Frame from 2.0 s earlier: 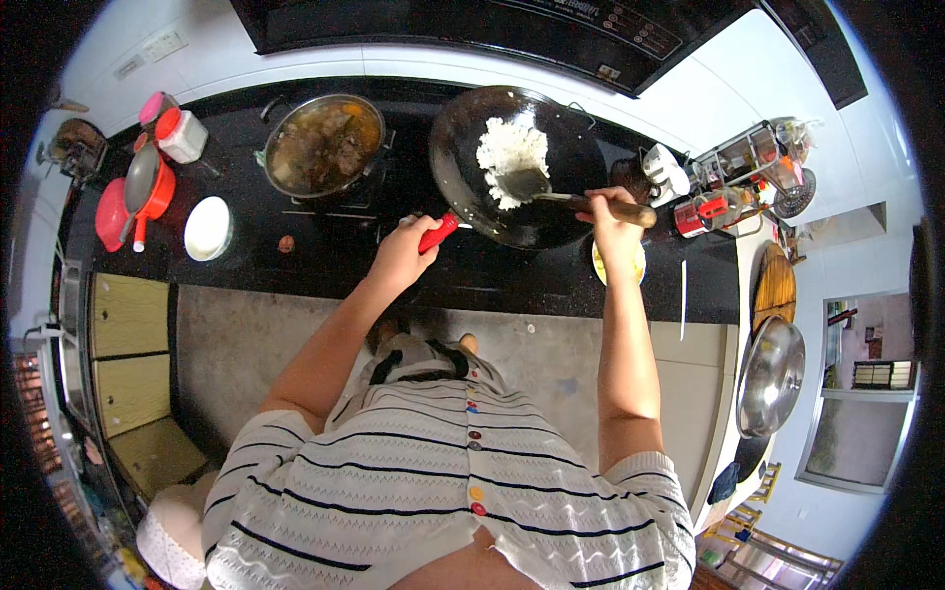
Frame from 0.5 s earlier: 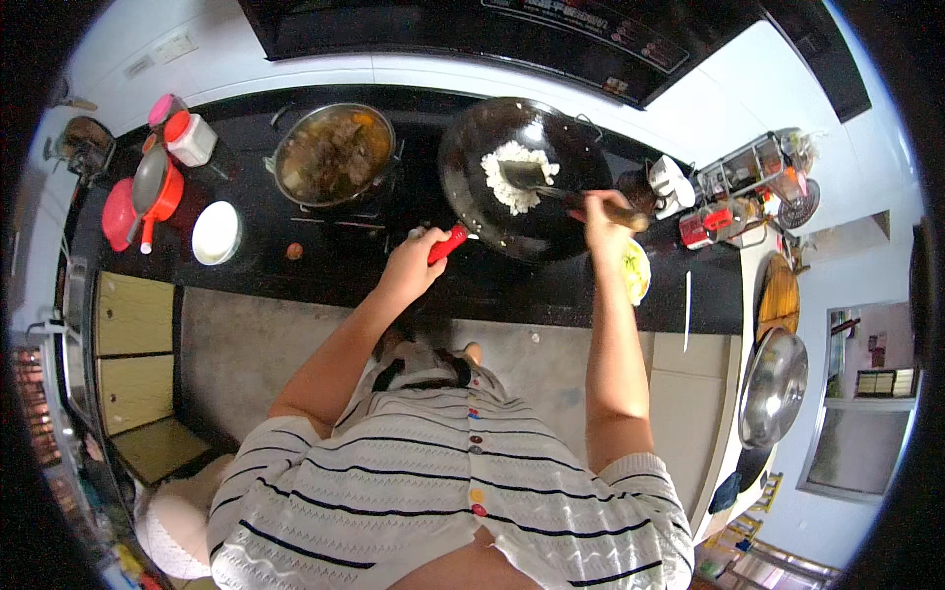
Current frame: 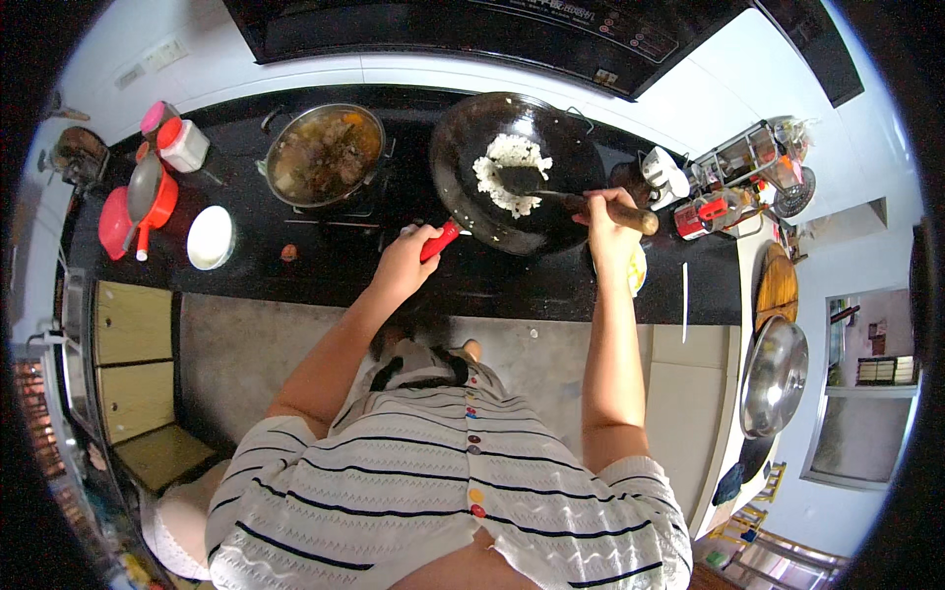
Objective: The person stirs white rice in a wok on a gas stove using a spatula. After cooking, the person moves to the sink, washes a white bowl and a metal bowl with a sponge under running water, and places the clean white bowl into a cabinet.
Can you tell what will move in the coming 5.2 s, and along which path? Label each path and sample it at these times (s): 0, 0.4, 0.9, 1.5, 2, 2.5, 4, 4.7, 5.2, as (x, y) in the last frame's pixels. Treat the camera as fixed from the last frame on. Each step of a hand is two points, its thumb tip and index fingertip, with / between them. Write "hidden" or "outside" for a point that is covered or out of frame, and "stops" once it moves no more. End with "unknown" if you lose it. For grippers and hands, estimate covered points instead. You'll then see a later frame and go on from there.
metal spatula with wooden handle: (573, 201) (597, 202) (565, 166) (570, 196) (565, 199) (593, 219) (556, 205) (577, 194) (559, 182)
right hand: (587, 194)/(586, 198) (617, 189)/(618, 192) (572, 185)/(573, 176) (591, 187)/(589, 188) (581, 192)/(581, 197) (610, 208)/(610, 211) (572, 210)/(574, 211) (590, 197)/(593, 196) (576, 188)/(574, 188)

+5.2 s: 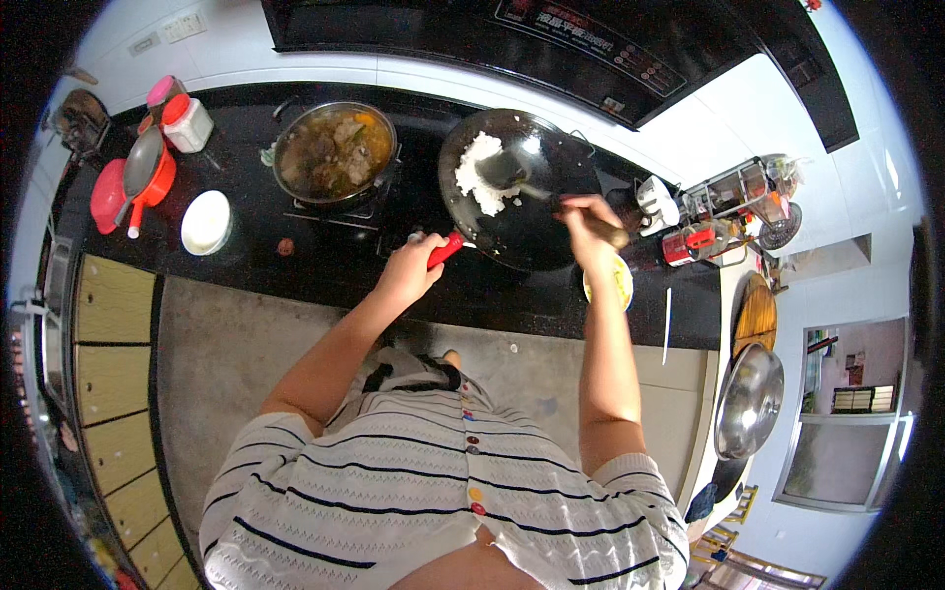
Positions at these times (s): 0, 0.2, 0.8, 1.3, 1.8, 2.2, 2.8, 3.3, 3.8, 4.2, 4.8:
metal spatula with wooden handle: (554, 201) (557, 200) (559, 221) (591, 236) (578, 185) (563, 208) (569, 232) (580, 238) (572, 190) (561, 211) (571, 235)
right hand: (569, 207)/(568, 206) (580, 200)/(577, 199) (579, 220)/(577, 221) (612, 223)/(611, 223) (595, 200)/(596, 195) (583, 200)/(582, 205) (583, 228)/(583, 232) (595, 225)/(595, 229) (579, 195)/(579, 193) (581, 209)/(578, 209) (594, 235)/(591, 237)

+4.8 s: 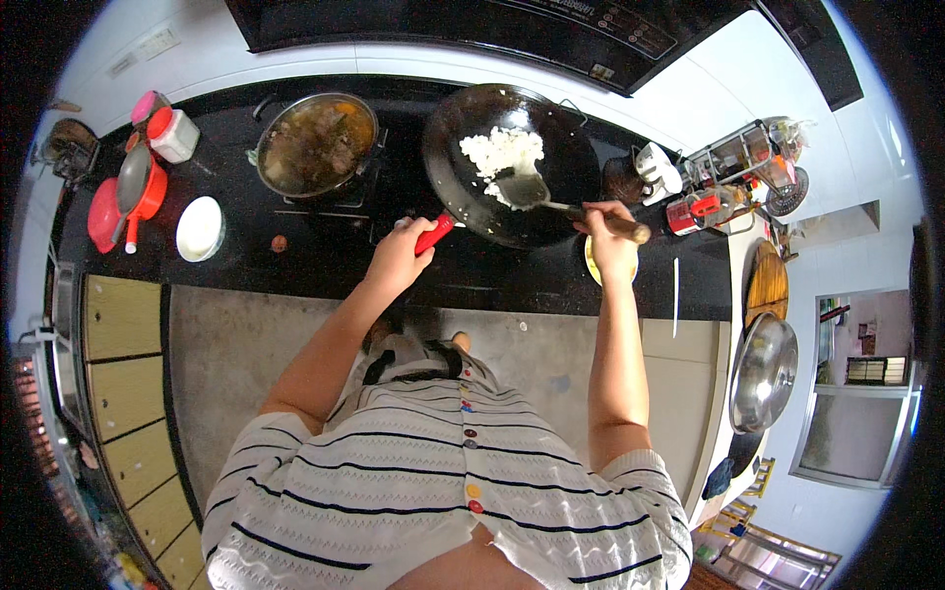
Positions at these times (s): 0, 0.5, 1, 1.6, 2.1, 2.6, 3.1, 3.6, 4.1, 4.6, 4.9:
metal spatula with wooden handle: (570, 209) (596, 203) (571, 186) (608, 194) (574, 186) (553, 172) (576, 195) (609, 201) (569, 150) (561, 185) (555, 190)
left hand: (431, 250)/(431, 226) (432, 249)/(431, 225) (434, 250)/(434, 226) (433, 248)/(432, 224) (435, 249)/(434, 225) (436, 247)/(435, 223) (430, 251)/(429, 227) (431, 251)/(430, 226) (433, 249)/(432, 224) (398, 231)/(402, 224) (434, 234)/(428, 233)
right hand: (594, 209)/(591, 211) (615, 204)/(617, 206) (589, 192)/(587, 192) (659, 212)/(646, 209) (586, 187)/(587, 185) (568, 168)/(569, 172) (596, 184)/(597, 188) (630, 180)/(631, 182) (591, 147)/(589, 150) (584, 183)/(583, 180) (580, 187)/(579, 186)

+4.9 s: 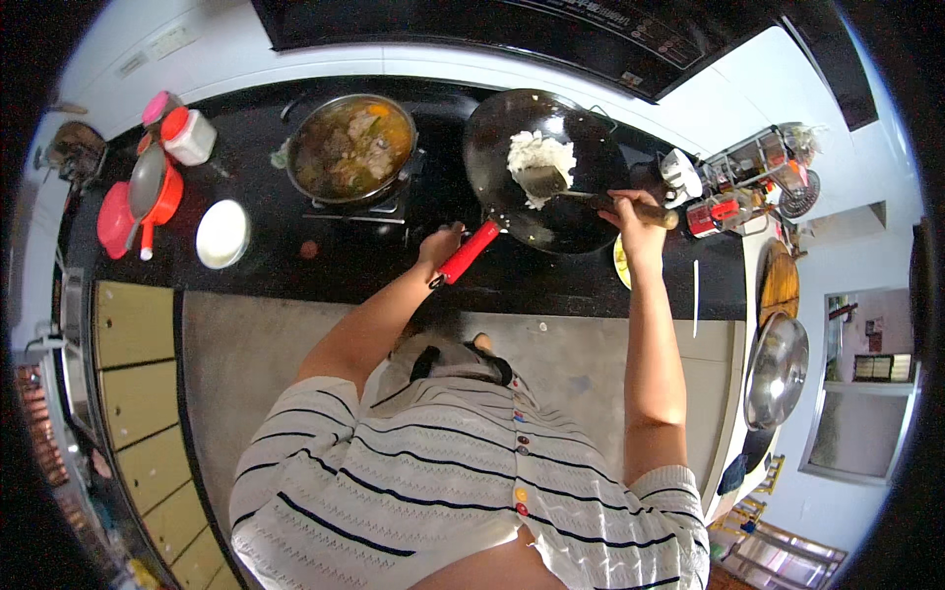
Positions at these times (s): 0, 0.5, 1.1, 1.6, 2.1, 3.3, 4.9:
metal spatula with wooden handle: (594, 198) (610, 193) (602, 200) (611, 212) (604, 197) (600, 182) (632, 221)
left hand: (464, 238)/(458, 237) (473, 238)/(466, 245) (475, 255)/(467, 235) stops
right hand: (619, 195)/(617, 194) (634, 182)/(633, 184) (617, 196)/(618, 199) (624, 209)/(624, 211) (617, 195)/(616, 197) (627, 180)/(623, 180) (648, 207)/(648, 208)

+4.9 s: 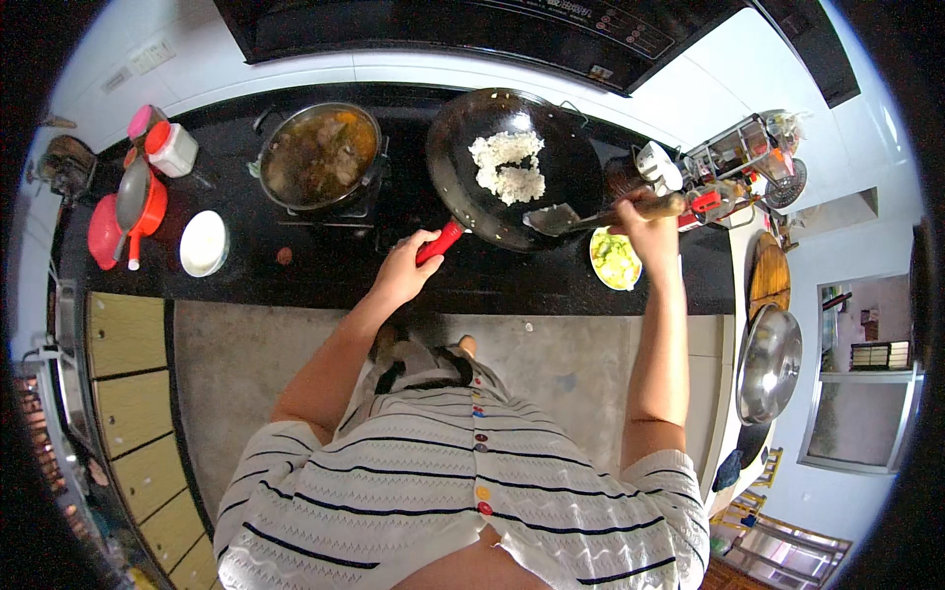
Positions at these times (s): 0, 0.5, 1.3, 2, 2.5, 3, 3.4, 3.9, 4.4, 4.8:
metal spatula with wooden handle: (602, 217) (583, 192) (571, 207) (552, 210) (572, 219) (577, 203) (577, 203) (606, 193) (615, 209) (612, 197)
right hand: (619, 201)/(620, 202) (634, 215)/(618, 210) (594, 208)/(589, 208) (574, 203)/(571, 207) (590, 215)/(584, 220) (611, 202)/(603, 201) (606, 210)/(599, 207) (649, 188)/(638, 188) (662, 198)/(651, 198) (639, 183)/(634, 182)

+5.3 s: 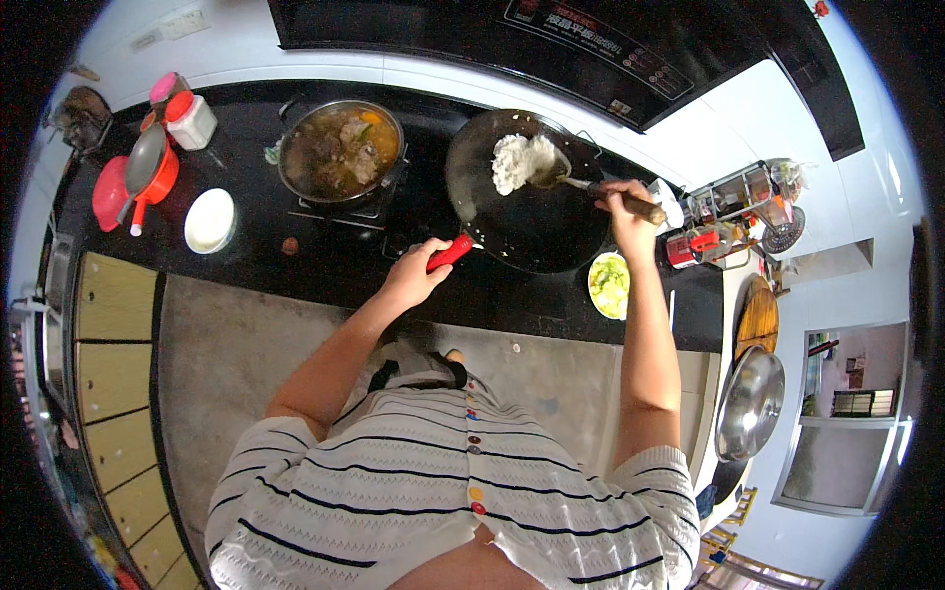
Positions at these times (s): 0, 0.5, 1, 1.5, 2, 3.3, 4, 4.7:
metal spatula with wooden handle: (591, 187) (590, 195) (580, 224) (584, 210) (569, 232) (554, 232) (532, 246) (523, 266)
right hand: (609, 191)/(606, 188) (610, 191)/(605, 194) (609, 217)/(604, 219) (600, 217)/(605, 208) (569, 268)/(561, 249) (541, 266)/(540, 256) (528, 279)/(525, 270) (516, 304)/(549, 284)

